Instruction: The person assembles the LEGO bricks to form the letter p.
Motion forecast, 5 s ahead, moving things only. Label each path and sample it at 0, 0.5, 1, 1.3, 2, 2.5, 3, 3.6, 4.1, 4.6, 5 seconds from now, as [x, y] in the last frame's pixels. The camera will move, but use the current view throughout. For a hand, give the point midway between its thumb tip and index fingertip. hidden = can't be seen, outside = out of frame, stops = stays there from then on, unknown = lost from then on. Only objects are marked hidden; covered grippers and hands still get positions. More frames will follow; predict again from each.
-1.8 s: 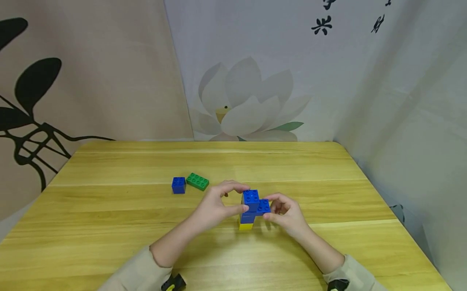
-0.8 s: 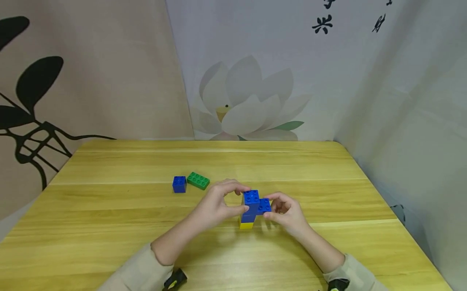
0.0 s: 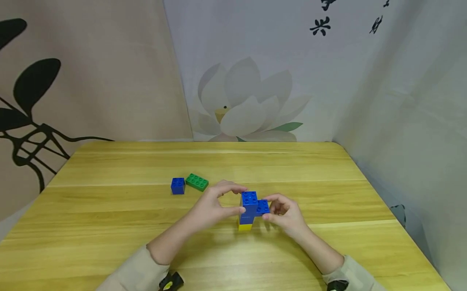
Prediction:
blue square LEGO brick: [178, 186] [178, 186] [178, 186] [178, 186] [178, 186] [178, 186] [178, 187] [178, 185] [182, 181] [185, 180] [190, 183]
left hand: [243, 199] [226, 189] [209, 187] [197, 185] [181, 180] [174, 181] [172, 182] [172, 181] [176, 178] [179, 176] [184, 178]

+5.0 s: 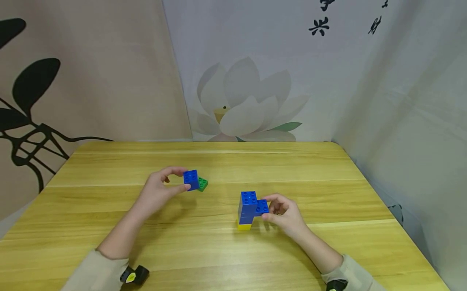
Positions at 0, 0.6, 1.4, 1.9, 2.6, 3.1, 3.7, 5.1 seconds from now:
blue square LEGO brick: [191, 180] [201, 181] [219, 183] [233, 181] [254, 182] [265, 187] [270, 194] [270, 200]
left hand: [184, 178] [194, 180] [212, 181] [228, 179] [248, 182] [259, 186] [264, 193] [264, 200]

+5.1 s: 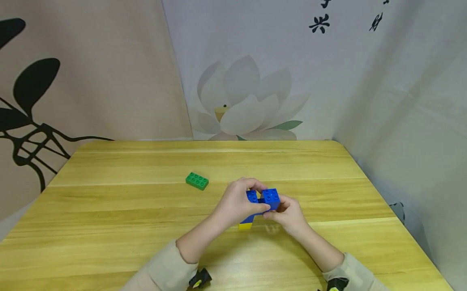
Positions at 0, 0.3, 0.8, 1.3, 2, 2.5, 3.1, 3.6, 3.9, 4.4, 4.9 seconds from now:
left hand: [264, 199] [264, 199] [263, 196] [249, 186] [224, 171] [212, 167] [201, 170] [197, 174] [196, 176] [194, 178] [194, 181]

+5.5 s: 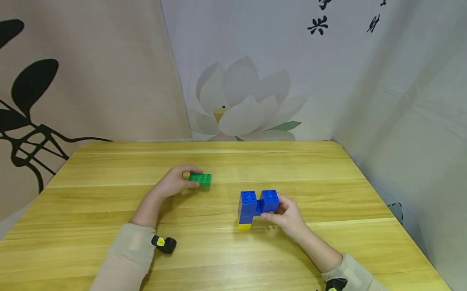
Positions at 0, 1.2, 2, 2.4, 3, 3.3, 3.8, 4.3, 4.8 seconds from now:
green rectangular LEGO brick: [200, 179] [212, 169] [224, 172] [229, 175] [243, 183] [251, 187] [255, 192] [256, 193] [258, 195]
left hand: [197, 178] [210, 169] [222, 173] [228, 175] [242, 183] [248, 187] [254, 192] [255, 194] [256, 195]

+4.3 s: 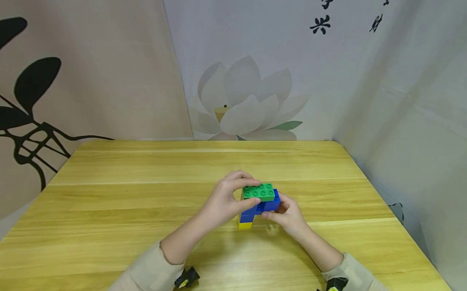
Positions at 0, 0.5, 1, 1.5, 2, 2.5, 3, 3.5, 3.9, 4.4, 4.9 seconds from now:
blue and yellow LEGO assembly: [247, 216] [248, 217] [247, 216] [247, 216] [247, 217] [247, 216] [246, 216] [247, 215] [243, 211] [240, 207] [236, 203]
blue square LEGO brick: [273, 204] [273, 205] [273, 204] [273, 204] [273, 204] [272, 204] [272, 205] [271, 202] [266, 195] [260, 189] [255, 183]
green rectangular LEGO brick: [258, 192] [260, 193] [259, 193] [259, 194] [259, 194] [258, 194] [258, 194] [256, 191] [250, 183] [245, 177] [241, 172]
left hand: [256, 193] [257, 194] [257, 194] [257, 195] [256, 195] [251, 196] [245, 197] [243, 193] [237, 185] [232, 178] [226, 174]
right hand: [257, 203] [258, 204] [257, 204] [257, 204] [257, 204] [257, 205] [257, 205] [256, 203] [258, 199] [258, 191] [251, 186]

